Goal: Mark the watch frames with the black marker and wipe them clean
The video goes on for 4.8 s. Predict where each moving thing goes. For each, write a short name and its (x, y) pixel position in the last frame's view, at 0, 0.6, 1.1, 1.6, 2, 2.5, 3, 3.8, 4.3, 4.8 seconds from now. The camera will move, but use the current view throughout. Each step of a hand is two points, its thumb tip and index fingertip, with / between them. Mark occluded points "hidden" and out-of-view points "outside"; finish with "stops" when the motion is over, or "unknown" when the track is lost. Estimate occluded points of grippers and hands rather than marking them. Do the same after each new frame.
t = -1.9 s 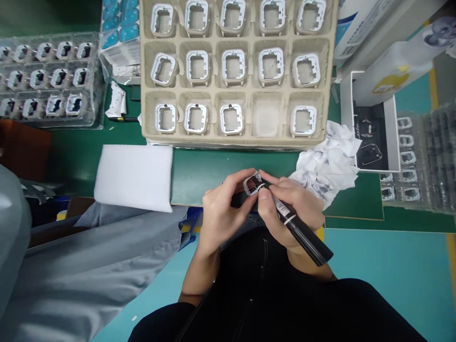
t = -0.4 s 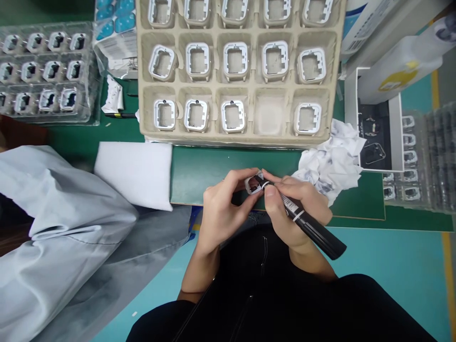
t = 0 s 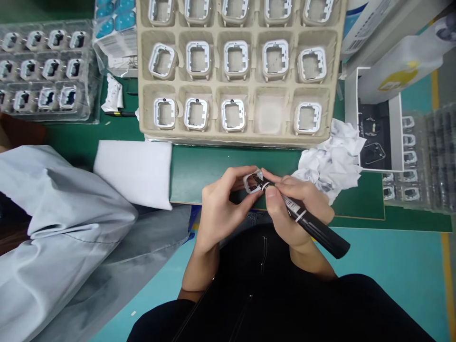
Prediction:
left hand: (262, 190)/(258, 171) (262, 191)/(258, 171) (262, 191)/(257, 171) (261, 191)/(259, 173) (265, 193)/(256, 174) (270, 197)/(255, 172) (266, 195)/(257, 173) (273, 207)/(257, 173) (270, 202)/(255, 173) (270, 200)/(255, 172)
right hand: (262, 190)/(268, 190) (263, 188)/(267, 190) (263, 188)/(268, 189) (263, 187)/(271, 192) (263, 191)/(267, 195) (265, 190)/(270, 194) (263, 191)/(269, 193) (266, 195)/(271, 202) (264, 190)/(266, 200) (263, 189)/(265, 196)

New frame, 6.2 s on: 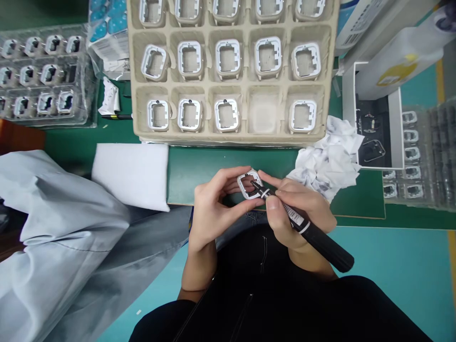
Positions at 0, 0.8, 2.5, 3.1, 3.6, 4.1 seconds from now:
silver square watch frame: (250, 184) (250, 181) (265, 110) stops
silver square watch frame: (303, 116) (303, 116) (303, 116) (303, 116) (309, 115) (267, 142)
black marker: (306, 228) (311, 231) (364, 227) stops
left hand: (269, 206)/(250, 170) (263, 198)/(251, 171) unknown
right hand: (264, 199)/(268, 209) (271, 199)/(274, 212) (344, 196)/(346, 202) (342, 195)/(348, 203) (340, 196)/(340, 203) (353, 192)/(332, 204)

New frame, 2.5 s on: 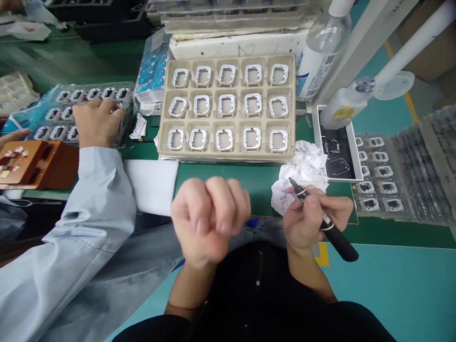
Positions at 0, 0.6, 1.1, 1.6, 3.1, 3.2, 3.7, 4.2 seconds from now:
silver square watch frame: (279, 141) (279, 141) (283, 140) (248, 157) (246, 187) (246, 188) (251, 187) (253, 187)
black marker: (324, 220) (326, 224) (327, 223) (332, 225) (301, 218) (307, 214) (289, 216) (290, 215)
right hand: (307, 196)/(312, 202) (307, 196)/(315, 204) (307, 198)/(312, 206) (318, 196)/(310, 209) (284, 183)/(297, 191) (289, 187)/(300, 192) (259, 194)/(269, 199) (260, 196)/(267, 198)

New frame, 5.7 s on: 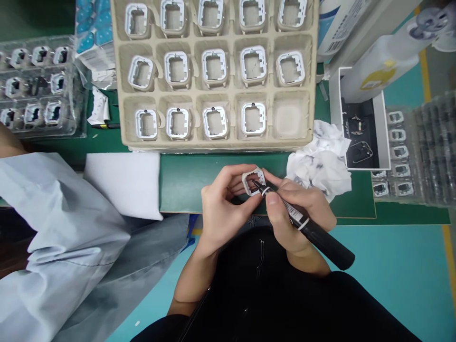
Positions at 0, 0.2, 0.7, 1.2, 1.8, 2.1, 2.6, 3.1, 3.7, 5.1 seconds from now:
black marker: (306, 226) (307, 222) (307, 220) (305, 221) (303, 225) (304, 224) (304, 222) (308, 220) (307, 219) (310, 215)
right hand: (265, 196)/(272, 203) (265, 194)/(274, 200) (266, 191)/(274, 195) (263, 190)/(272, 193) (263, 191)/(271, 197) (262, 191)/(269, 196) (263, 188)/(270, 194) (267, 190)/(277, 198) (266, 188)/(275, 196) (269, 188)/(281, 197)

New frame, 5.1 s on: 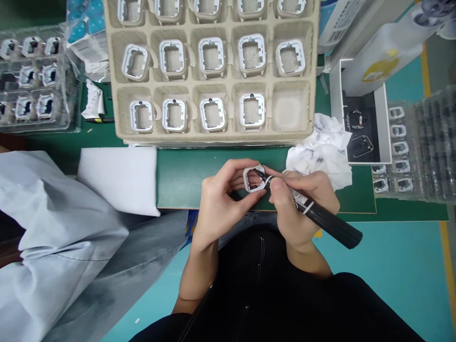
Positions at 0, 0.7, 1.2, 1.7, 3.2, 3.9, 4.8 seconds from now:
black marker: (311, 209) (311, 210) (316, 216) (364, 230) (352, 115) stops
crumpled white cloth: (321, 150) (321, 150) (321, 150) (321, 150) (314, 173) (334, 179) (356, 166)
right hand: (269, 182)/(281, 191) (268, 182)/(279, 191) (278, 189)/(289, 195) (307, 195)/(348, 182) (341, 173)/(335, 164) (408, 184)/(418, 168) (380, 162)/(363, 152)

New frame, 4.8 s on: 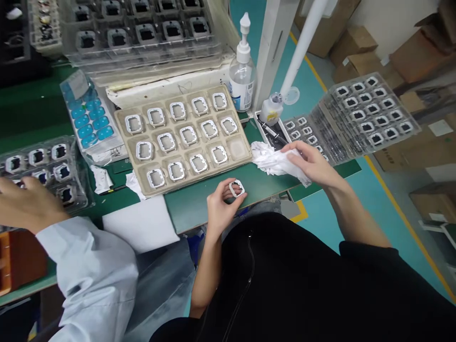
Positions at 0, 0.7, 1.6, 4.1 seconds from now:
crumpled white cloth: (280, 161) (289, 170) (284, 141) (289, 135)
right hand: (286, 157)/(280, 154) (296, 167)/(307, 166) (290, 93)/(304, 107) (280, 118)/(285, 110)

